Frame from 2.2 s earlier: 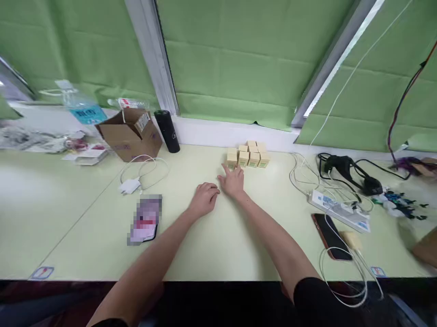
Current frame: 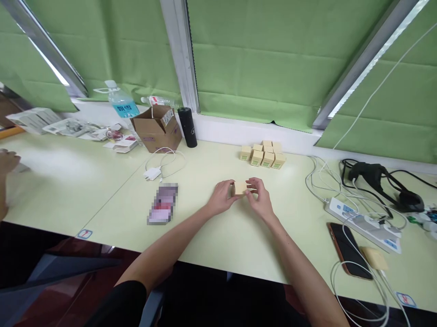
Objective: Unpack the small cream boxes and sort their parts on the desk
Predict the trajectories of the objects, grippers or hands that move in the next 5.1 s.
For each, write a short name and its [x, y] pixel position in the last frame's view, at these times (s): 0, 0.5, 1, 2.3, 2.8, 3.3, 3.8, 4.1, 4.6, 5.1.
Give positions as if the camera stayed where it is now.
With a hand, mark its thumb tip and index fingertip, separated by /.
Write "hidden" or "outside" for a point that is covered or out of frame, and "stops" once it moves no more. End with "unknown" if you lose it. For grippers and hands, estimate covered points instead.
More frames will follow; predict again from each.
small cream box: [240, 188] [240, 191] [242, 194] [240, 190] [240, 189] [234, 183] [229, 181] [232, 183] [238, 186] [233, 185]
green plastic body: hidden hidden hidden [237, 190] [240, 190] [251, 182] [254, 184] [258, 187] [247, 212] [247, 197]
left hand: [237, 196]/[236, 185] [232, 198]/[240, 187] [233, 200]/[243, 192] [232, 196]/[238, 183] [230, 196]/[240, 184] [227, 190]/[232, 177] [226, 188]/[227, 174] [223, 188]/[230, 176] [229, 191]/[240, 186] [224, 190]/[235, 181]
right hand: [246, 191]/[248, 181] [242, 196]/[245, 179] [242, 200]/[246, 181] [253, 194]/[243, 193] [242, 192]/[241, 193] [255, 182]/[255, 185] [257, 181]/[260, 184] [263, 180]/[263, 185] [233, 204]/[227, 188] [237, 195]/[239, 195]

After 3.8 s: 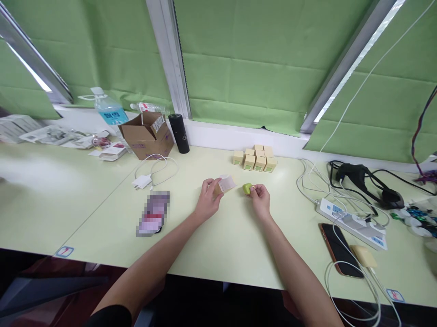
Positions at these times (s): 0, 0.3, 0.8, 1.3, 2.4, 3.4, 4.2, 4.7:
small cream box: [223, 186] [225, 188] [231, 191] [226, 191] [221, 184] [221, 184] [224, 186] [232, 189]
green plastic body: [247, 189] [252, 191] [241, 217] [241, 202] [263, 193] [249, 190] stops
clear plastic cap: hidden hidden hidden [235, 194] [249, 192] [247, 194] [246, 195] hidden
left hand: [220, 193]/[221, 179] [217, 194]/[223, 182] [222, 197]/[234, 191] [218, 196]/[229, 186] [217, 192]/[218, 178] [220, 192]/[217, 177] [223, 189]/[217, 177] [220, 187]/[226, 191]
right hand: [250, 185]/[253, 189] [256, 184]/[256, 189] [227, 210]/[221, 194] [231, 201]/[233, 200] [265, 181]/[263, 185] [248, 192]/[248, 186] [254, 189]/[256, 179] [234, 193]/[229, 189]

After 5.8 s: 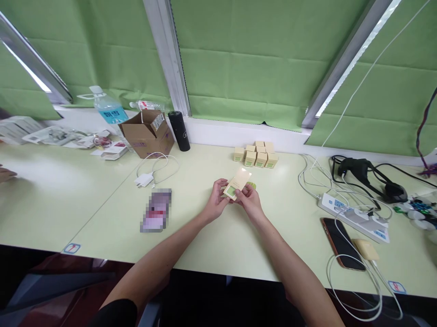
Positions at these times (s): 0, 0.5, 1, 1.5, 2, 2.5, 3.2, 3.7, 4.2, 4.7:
small cream box: [236, 185] [237, 185] [238, 187] [238, 189] [237, 192] [238, 192] [199, 169] stops
left hand: [232, 197]/[227, 183] [235, 196]/[227, 183] [236, 204]/[232, 188] [229, 194]/[232, 185] [236, 198]/[231, 186] [233, 194]/[228, 198] [198, 168]/[193, 166] [211, 180]/[212, 174] [240, 194]/[241, 181] [245, 186]/[244, 187]
right hand: [235, 189]/[237, 184] [235, 190]/[238, 184] [243, 184]/[243, 185] [242, 186]/[239, 184] [238, 189]/[237, 185] [236, 191]/[237, 190] [233, 195]/[234, 194] [260, 183]/[258, 181] [248, 193]/[249, 181] [242, 196]/[247, 179]

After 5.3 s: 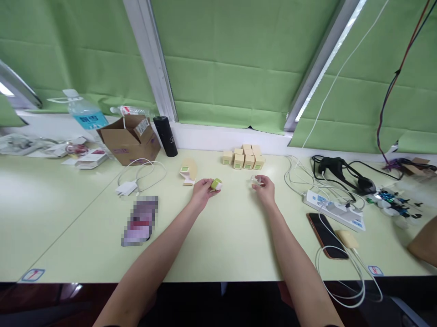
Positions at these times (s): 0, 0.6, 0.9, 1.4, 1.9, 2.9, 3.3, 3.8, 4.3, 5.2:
green plastic body: [215, 184] [218, 188] [218, 192] [225, 188] [225, 190] [223, 186] [223, 186] [223, 186] [225, 187] [228, 192]
small white plastic piece: [219, 186] [222, 190] [221, 195] [228, 191] [229, 192] [242, 182] [247, 182] stops
left hand: [214, 178]/[212, 183] [218, 182]/[214, 186] [221, 188]/[217, 192] [228, 191]/[228, 181] [229, 194]/[230, 186] [225, 190]/[223, 182] [226, 191]/[223, 182] [225, 192]/[223, 181] [228, 194]/[225, 182] [227, 190]/[226, 196]
right hand: [252, 185]/[255, 178] [249, 187]/[248, 176] [226, 199]/[215, 191] [230, 196]/[227, 186] [230, 196]/[226, 188] [241, 186]/[241, 179] [251, 186]/[246, 181] [250, 187]/[249, 176] [227, 196]/[228, 180] [225, 197]/[228, 188]

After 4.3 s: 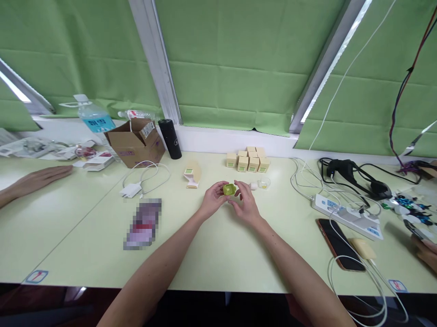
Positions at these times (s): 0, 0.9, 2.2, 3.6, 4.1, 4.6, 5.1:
green plastic body: [229, 190] [232, 195] [234, 193] [233, 192] [232, 195] [222, 187] [216, 185]
left hand: [232, 197]/[229, 185] [231, 193]/[230, 199] [231, 191]/[229, 197] [229, 190]/[234, 187] [231, 192]/[235, 190] [221, 184]/[222, 180] [220, 187]/[216, 186]
right hand: [231, 199]/[233, 182] [229, 200]/[232, 190] [229, 198]/[235, 189] [231, 197]/[231, 187] [236, 194]/[232, 196] [249, 184]/[245, 185] [249, 187]/[246, 189]

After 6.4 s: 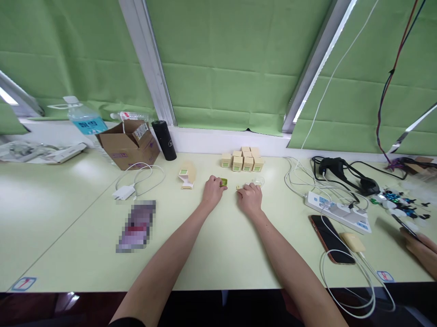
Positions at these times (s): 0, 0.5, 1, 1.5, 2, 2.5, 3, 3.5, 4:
small cream box: [258, 164] [258, 164] [258, 164] [258, 164] [261, 161] [226, 197] [229, 201] [228, 193] [231, 195]
left hand: [224, 187]/[223, 187] [224, 187]/[222, 184] [214, 197]/[214, 197] [214, 195]/[214, 195] [214, 194]/[214, 194] [210, 200]/[215, 185] [229, 214]/[226, 197] [224, 201]/[225, 186] [220, 201]/[231, 189]
right hand: [241, 192]/[238, 196] [243, 192]/[239, 194] [258, 177]/[256, 176] [257, 167]/[263, 156] [258, 164]/[266, 154] [229, 207]/[229, 184] [238, 205]/[235, 187] [233, 198]/[236, 189] [233, 203]/[235, 186]

